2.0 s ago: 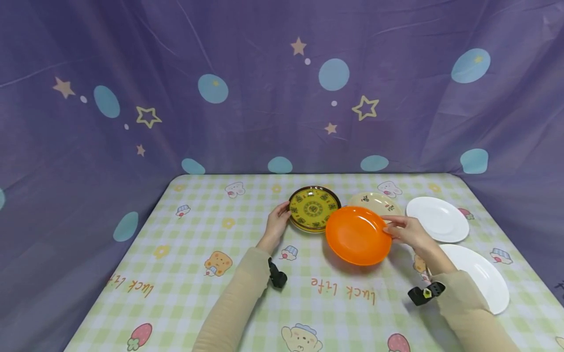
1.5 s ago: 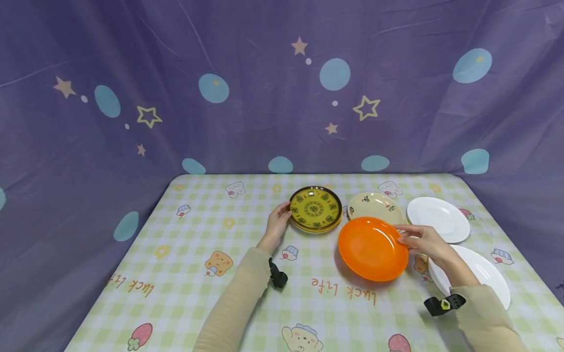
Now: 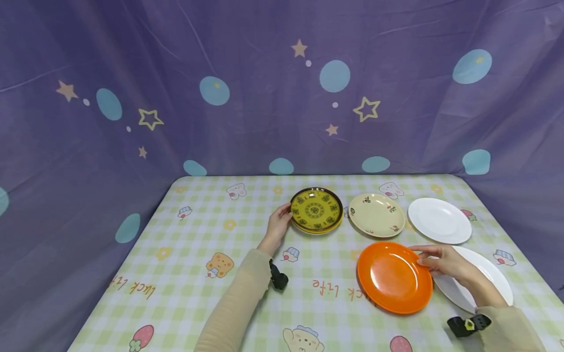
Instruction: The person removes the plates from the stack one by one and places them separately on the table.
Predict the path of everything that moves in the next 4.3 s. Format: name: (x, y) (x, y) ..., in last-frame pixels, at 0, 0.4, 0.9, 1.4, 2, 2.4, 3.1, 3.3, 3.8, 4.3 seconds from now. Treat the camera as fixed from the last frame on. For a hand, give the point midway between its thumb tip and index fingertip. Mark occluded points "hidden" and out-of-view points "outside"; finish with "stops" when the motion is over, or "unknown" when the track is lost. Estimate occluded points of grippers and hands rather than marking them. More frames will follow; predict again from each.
right hand: (404, 255) (403, 256) (403, 255) (404, 247) (378, 227) (363, 221) (342, 208) (339, 206) (335, 208) (334, 208)

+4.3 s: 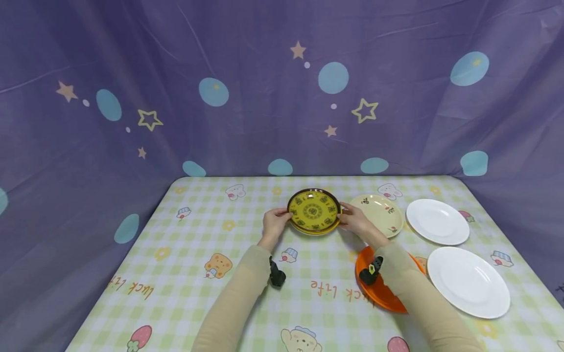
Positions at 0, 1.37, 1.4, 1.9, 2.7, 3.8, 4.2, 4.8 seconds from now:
brown patterned glass plate: (314, 209) (281, 204) (279, 204) (265, 206) (258, 215) stops
left hand: (285, 212) (250, 204) (248, 204) (234, 205) (228, 212) (231, 213) (231, 209) (257, 206)

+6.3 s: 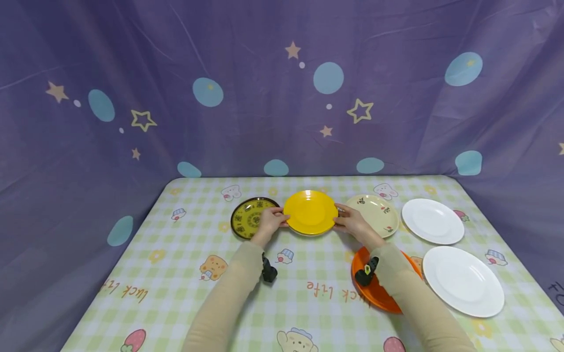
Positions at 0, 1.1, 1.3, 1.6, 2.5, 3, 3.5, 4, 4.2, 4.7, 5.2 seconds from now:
yellow plate: (310, 211) (301, 212) (296, 211) (288, 210) (248, 210) (226, 210) (203, 216) stops
left hand: (281, 212) (271, 212) (266, 211) (257, 210) (216, 210) (194, 215) (170, 223) (167, 228) (168, 228) (170, 229) (173, 228)

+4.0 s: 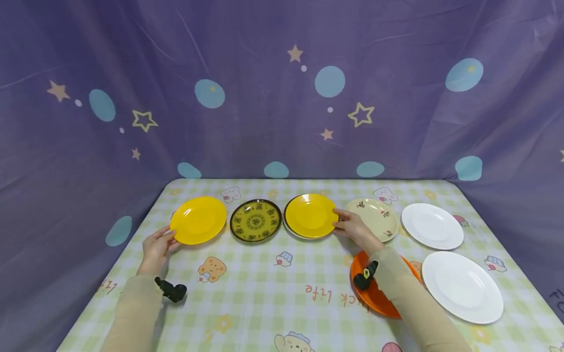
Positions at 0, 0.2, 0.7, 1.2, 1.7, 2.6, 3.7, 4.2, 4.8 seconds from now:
left hand: (166, 229) (167, 229) (169, 230) (171, 229) (171, 229) (203, 210) (263, 209) (274, 211) (279, 213)

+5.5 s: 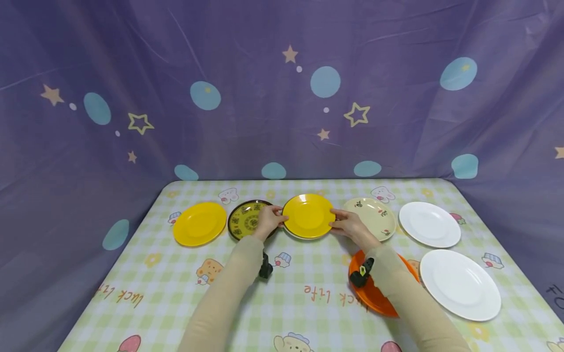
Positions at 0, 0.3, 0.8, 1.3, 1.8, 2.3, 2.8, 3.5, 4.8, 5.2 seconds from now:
yellow plate: (308, 215) (308, 215) (307, 215) (308, 214) (307, 215) (307, 215) (303, 218) (295, 214) (250, 227) (235, 238)
left hand: (280, 213) (279, 213) (279, 212) (278, 214) (278, 212) (278, 213) (275, 214) (265, 209) (218, 224) (202, 235)

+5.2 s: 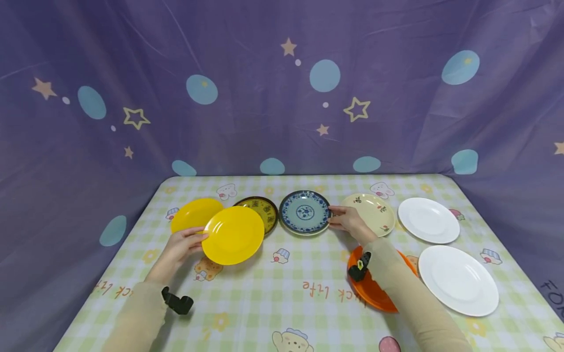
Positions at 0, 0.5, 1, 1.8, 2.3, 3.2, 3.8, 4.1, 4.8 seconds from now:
yellow plate: (233, 235) (214, 250) (195, 265) (178, 277) stops
left hand: (200, 231) (182, 244) (164, 256) (149, 268) (150, 269) (157, 239) (213, 211) (234, 206) (268, 202)

